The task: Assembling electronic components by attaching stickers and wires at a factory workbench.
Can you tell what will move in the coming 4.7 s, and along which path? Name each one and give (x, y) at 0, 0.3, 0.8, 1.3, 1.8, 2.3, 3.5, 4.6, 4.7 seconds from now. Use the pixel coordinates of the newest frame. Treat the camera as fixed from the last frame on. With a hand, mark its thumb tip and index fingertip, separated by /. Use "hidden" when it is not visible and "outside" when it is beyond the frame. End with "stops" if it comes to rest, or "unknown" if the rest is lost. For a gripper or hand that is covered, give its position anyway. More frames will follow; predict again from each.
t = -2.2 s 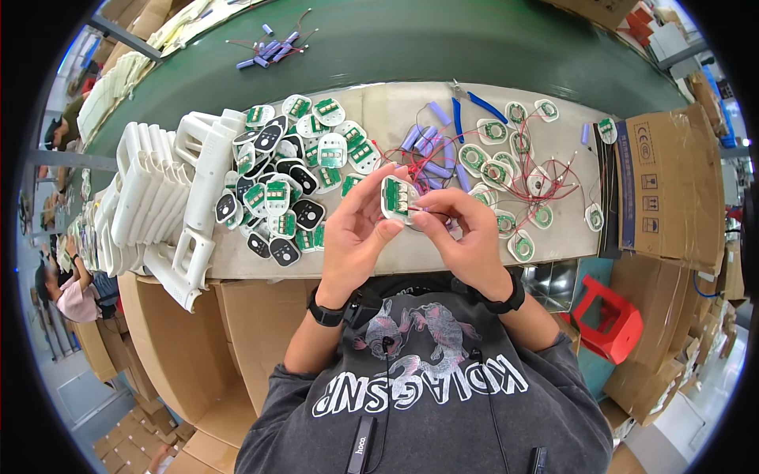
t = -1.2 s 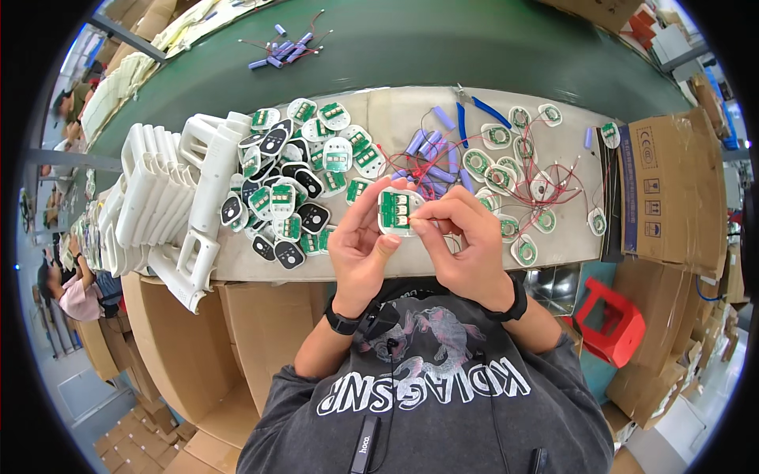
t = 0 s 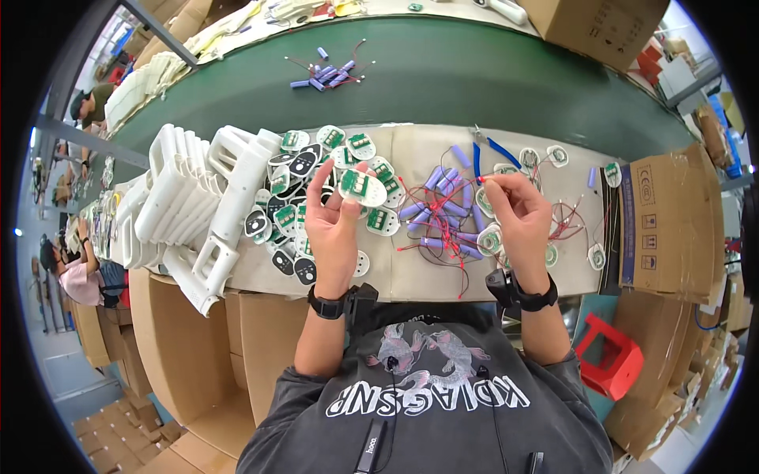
white oval panel with green circuit board: (362, 188) (362, 191) (345, 200) (341, 208) (344, 213) (345, 217) (368, 212) (394, 206) (395, 207)
purple battery with red-plug wire: hidden (497, 233) (488, 228) (477, 220) (477, 181) (472, 159) (538, 145) (635, 247) (634, 253)
left hand: (357, 194)/(336, 163) (341, 199)/(346, 163) (316, 199)/(347, 177) (314, 206)/(346, 188) (316, 210)/(347, 193) (318, 212)/(349, 197) (343, 205)/(371, 192) (364, 205)/(395, 193) (364, 206)/(393, 195)
right hand: (490, 187)/(487, 181) (501, 195)/(499, 189) (501, 179)/(488, 179) (482, 180)/(474, 180) (514, 140)/(501, 137) (520, 110)/(507, 104) (598, 92)/(584, 83) (669, 219)/(666, 209) (672, 229)/(670, 220)

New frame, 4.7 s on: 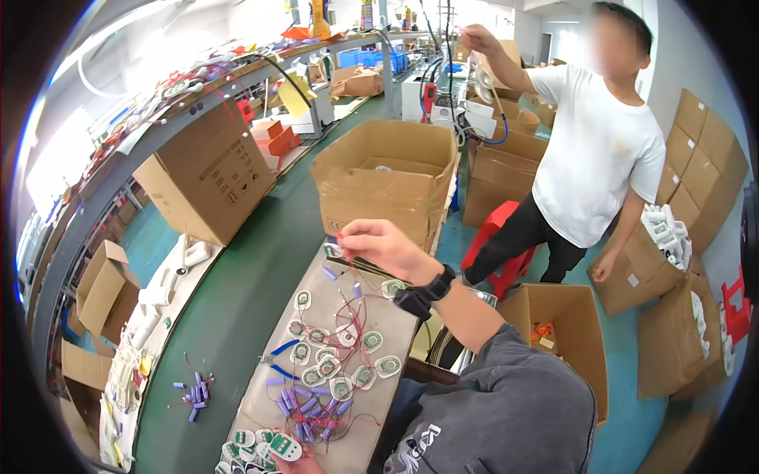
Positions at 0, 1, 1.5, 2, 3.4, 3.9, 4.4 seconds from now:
white oval panel with green circuit board: (285, 446) (279, 446) (273, 451) (274, 450) (289, 455) (293, 456) (267, 421)
purple battery with red-plug wire: (357, 290) (388, 257) (383, 250) (372, 258) (138, 60) hidden hidden
left hand: (276, 462)/(275, 443) (266, 456)/(268, 437) (261, 461)/(260, 444) (262, 459)/(261, 442) (274, 468)/(274, 451) (278, 464)/(280, 447) (255, 436)/(254, 412)
right hand: (346, 245)/(340, 243) (383, 216)/(379, 214) (380, 206)/(374, 202) (372, 209)/(366, 203) (147, 5)/(140, 8) (154, 85)/(148, 90) (310, 415)/(296, 416)

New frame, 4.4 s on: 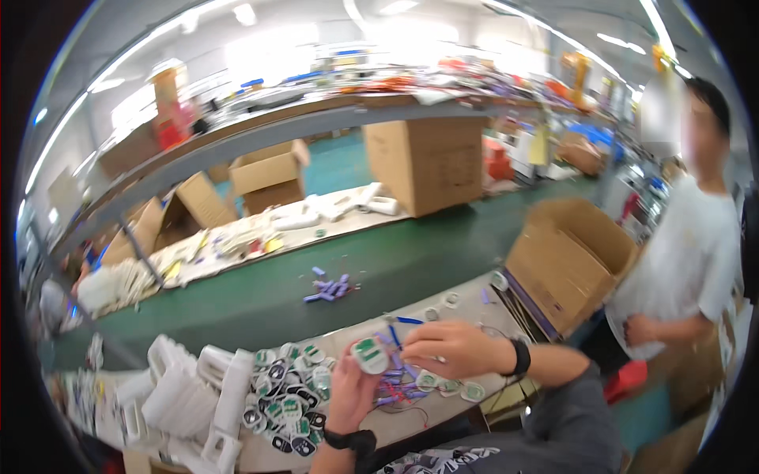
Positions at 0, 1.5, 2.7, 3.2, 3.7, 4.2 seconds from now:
white oval panel with green circuit board: (370, 354) (454, 64) hidden hidden hidden hidden
purple battery with white-plug wire: hidden hidden hidden hidden (374, 272) (384, 318)
left hand: (350, 356)/(364, 341) (369, 413)/(381, 405) (371, 407)/(380, 407) (370, 417)/(379, 418) (370, 410)/(379, 411) (370, 419)/(380, 418)
right hand: (416, 374)/(408, 366) (473, 54)/(470, 46) (430, 319)/(430, 316) (379, 276)/(371, 265) (378, 253)/(379, 251) (377, 247)/(380, 247)

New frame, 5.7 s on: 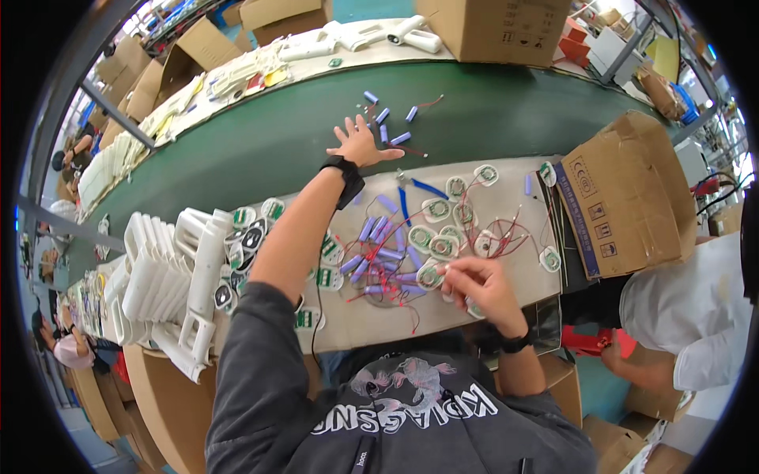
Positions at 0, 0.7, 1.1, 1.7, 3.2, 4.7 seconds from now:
bunch of purple wired batteries: (381, 126) (380, 133) (350, 197) (365, 235) stops
left hand: (398, 156)/(357, 118) (382, 135)/(378, 125) (364, 180)/(371, 172) (361, 193)/(368, 174) (325, 298)/(363, 289) (337, 289)/(321, 277)
right hand: (450, 274)/(440, 274) (469, 289)/(459, 288) (467, 296)/(458, 296) (400, 264)/(391, 253) (388, 344)/(375, 333) (393, 305)/(382, 283)

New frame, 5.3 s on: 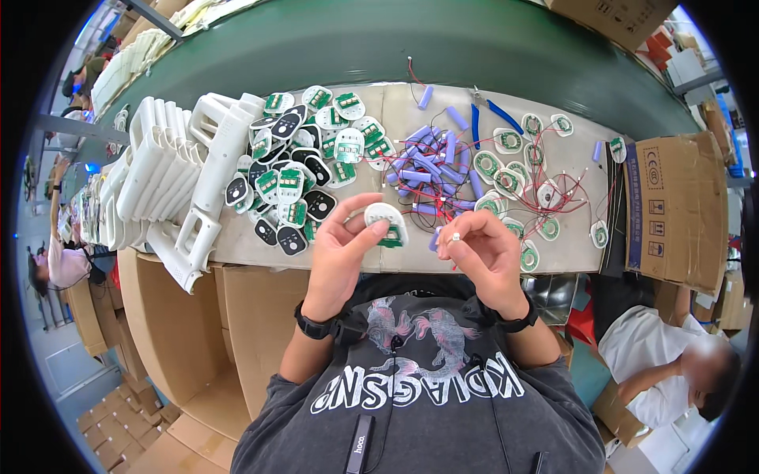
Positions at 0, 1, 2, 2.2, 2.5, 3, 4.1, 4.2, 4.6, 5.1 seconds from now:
purple battery with white-plug wire: (436, 238) hidden hidden hidden hidden hidden (416, 229) (404, 232) (393, 227) (404, 225)
white oval panel with green circuit board: (385, 225) (407, 220) (410, 209) (409, 211) (414, 214) (414, 209) (403, 203) (398, 206) (375, 210) (387, 212)
left hand: (377, 225)/(374, 198) (401, 236)/(398, 206) (397, 226)/(397, 199) (397, 227)/(396, 199) (402, 231)/(400, 203) (402, 226)/(399, 201) (386, 200)/(394, 184) (379, 198)/(390, 185) (359, 208)/(365, 193) (372, 209)/(377, 194)
right hand: (452, 244)/(453, 236) (445, 241)/(442, 231) (427, 228)/(429, 224) (428, 229)/(430, 223) (430, 229)/(432, 223) (429, 229)/(432, 222) (455, 221)/(454, 213) (463, 219)/(462, 211) (547, 192)/(548, 179) (572, 217)/(573, 201)

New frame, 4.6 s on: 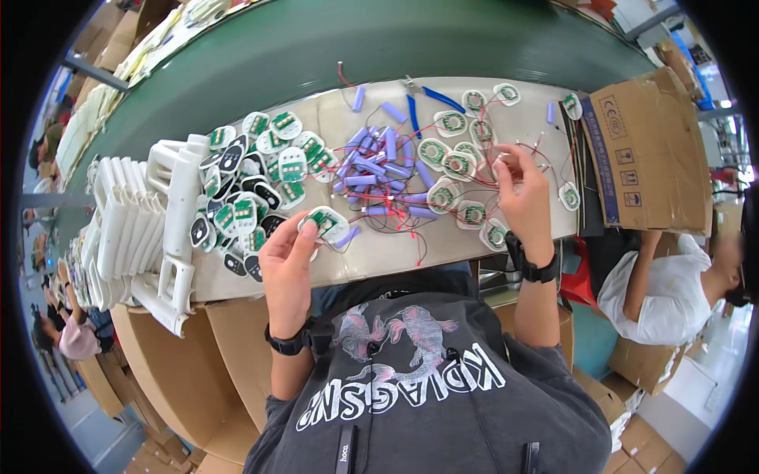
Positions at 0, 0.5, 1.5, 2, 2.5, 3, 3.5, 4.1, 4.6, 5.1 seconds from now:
purple battery with white-plug wire: (346, 237) (358, 233) hidden hidden hidden hidden (352, 250) (362, 254) (357, 244) (357, 239)
white oval panel with green circuit board: (325, 224) (339, 223) (345, 230) (342, 230) (341, 231) (343, 232) (345, 230) (361, 232) (363, 225) (359, 212)
wired assembly of two oval panels and a battery: (572, 105) (572, 105) (574, 113) (547, 125) (572, 124) (588, 116) (562, 138) (556, 129) (556, 129) hidden
left hand: (308, 226)/(312, 209) (322, 224)/(325, 207) (326, 230)/(332, 214) (323, 229)/(328, 214) (323, 230)/(329, 217) (326, 229)/(332, 215) (329, 228)/(334, 214) (345, 228)/(352, 216) (347, 222)/(353, 212) (352, 209)/(360, 196)
right hand: (501, 166)/(499, 153) (535, 185)/(534, 169) (576, 133)/(569, 129) (591, 134)/(574, 119) (612, 134)/(593, 118) (629, 119)/(613, 103) (572, 146)/(578, 140) (529, 173)/(534, 175) (536, 165)/(539, 164) (585, 115)/(578, 96)

